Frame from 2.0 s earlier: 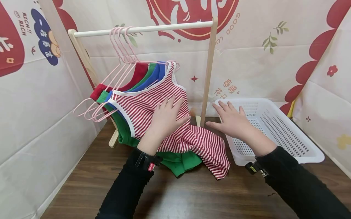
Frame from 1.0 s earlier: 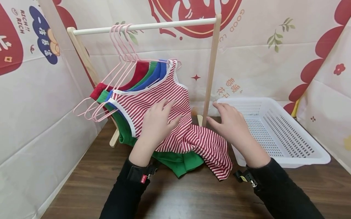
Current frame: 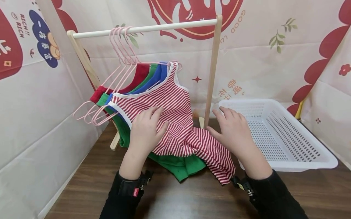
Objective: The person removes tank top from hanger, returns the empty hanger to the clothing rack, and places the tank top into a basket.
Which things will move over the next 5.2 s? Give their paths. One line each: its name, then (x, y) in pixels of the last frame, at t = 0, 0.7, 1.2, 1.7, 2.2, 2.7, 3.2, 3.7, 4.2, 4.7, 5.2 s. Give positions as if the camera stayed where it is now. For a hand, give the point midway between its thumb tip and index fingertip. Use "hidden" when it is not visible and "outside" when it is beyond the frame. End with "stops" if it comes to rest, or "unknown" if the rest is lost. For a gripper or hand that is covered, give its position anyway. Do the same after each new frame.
pink hanger: (136, 84) (136, 84) (136, 84) (136, 84) (140, 83) (141, 83) (145, 82) (149, 77) (143, 73) (143, 77) (150, 84)
left hand: (170, 114) (155, 111) (142, 106) (125, 104) (118, 107) (118, 109) (121, 107) (126, 106) (117, 105) (114, 107) (114, 108)
right hand: (217, 119) (219, 120) (218, 121) (217, 122) (216, 122) (217, 123) (217, 123) (216, 122) (217, 122) (221, 119) (227, 111)

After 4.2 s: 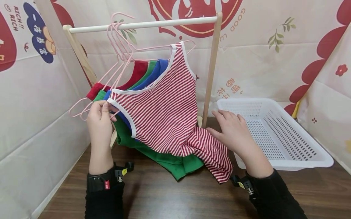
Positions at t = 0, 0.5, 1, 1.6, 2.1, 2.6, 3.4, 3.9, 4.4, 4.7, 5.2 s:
red and white striped tank top: (172, 122) (170, 125) (172, 128) (173, 131) (177, 133) (181, 135) (183, 140) (186, 141) (187, 139) (187, 136) (187, 132)
pink hanger: (141, 70) (141, 74) (148, 81) (161, 90) (174, 93) (182, 98) (196, 104) (206, 107) (210, 105) (213, 104) (214, 100)
left hand: (115, 102) (111, 104) (112, 106) (120, 107) (129, 104) (137, 106) (149, 108) (159, 108) (160, 101) (159, 100) (150, 98)
right hand: (216, 120) (219, 117) (225, 110) (227, 91) (226, 91) (228, 94) (223, 96) (220, 94) (223, 92) (227, 91) (233, 87)

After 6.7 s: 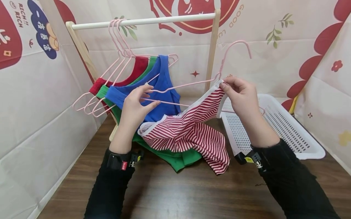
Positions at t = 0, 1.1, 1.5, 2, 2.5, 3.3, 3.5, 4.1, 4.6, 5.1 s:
red and white striped tank top: (189, 129) (191, 133) (190, 133) (190, 133) (191, 133) (191, 132) (191, 133) (190, 138) stops
pink hanger: (210, 94) (198, 98) (188, 96) (173, 93) (161, 89) (152, 80) (152, 78) (153, 78) (149, 76) (157, 73)
left hand: (162, 94) (155, 100) (146, 102) (131, 99) (118, 95) (109, 98) (112, 98) (118, 99) (112, 99) (122, 94)
right hand: (226, 83) (218, 90) (219, 91) (220, 93) (222, 95) (223, 95) (221, 97) (220, 98) (220, 98) (217, 104)

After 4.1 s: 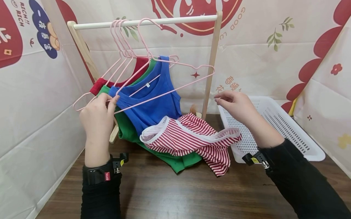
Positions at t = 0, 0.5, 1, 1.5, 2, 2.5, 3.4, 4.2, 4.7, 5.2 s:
pink hanger: (155, 78) (151, 77) (160, 74) (172, 67) (180, 64) (185, 65) (190, 71) stops
left hand: (119, 100) (114, 99) (123, 95) (142, 89) (151, 86) (157, 86) (160, 86) (159, 87) (164, 95) (167, 102)
right hand: (221, 99) (221, 99) (219, 105) (215, 111) (213, 114) (210, 119) (210, 120) (208, 122) (198, 132) (194, 143)

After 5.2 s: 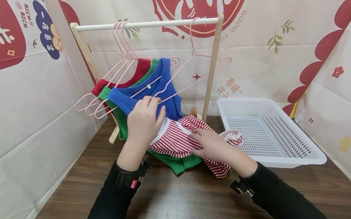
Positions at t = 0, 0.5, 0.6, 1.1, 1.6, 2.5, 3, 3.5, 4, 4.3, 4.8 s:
red and white striped tank top: (190, 142) (190, 142) (190, 142) (192, 141) (196, 138) (201, 125) (213, 119) (225, 112) (242, 109) (247, 113) (257, 122)
left hand: (168, 103) (172, 108) (174, 111) (179, 123) (179, 128) (178, 121) (178, 115) (187, 116) (193, 120) (197, 123) (198, 125)
right hand: (194, 144) (197, 146) (198, 146) (201, 139) (206, 130) (221, 116) (235, 107) (250, 99) (269, 98) (274, 102) (281, 105)

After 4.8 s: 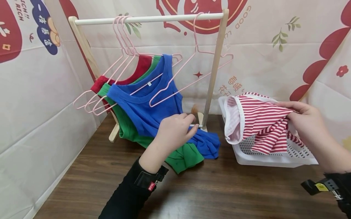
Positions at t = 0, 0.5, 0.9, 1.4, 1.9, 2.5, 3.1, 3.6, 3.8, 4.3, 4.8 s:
red and white striped tank top: (261, 122) (268, 129) (265, 133) (261, 137) (255, 142) (245, 137) (247, 148) stops
left hand: (201, 124) (202, 125) (204, 126) (204, 127) (205, 128) (204, 130) (197, 132) (188, 118) (185, 115) (176, 109) (171, 106)
right hand: (285, 105) (289, 109) (288, 114) (271, 124) (252, 131) (241, 142) (238, 133) (222, 122) (216, 122) (209, 118) (206, 119)

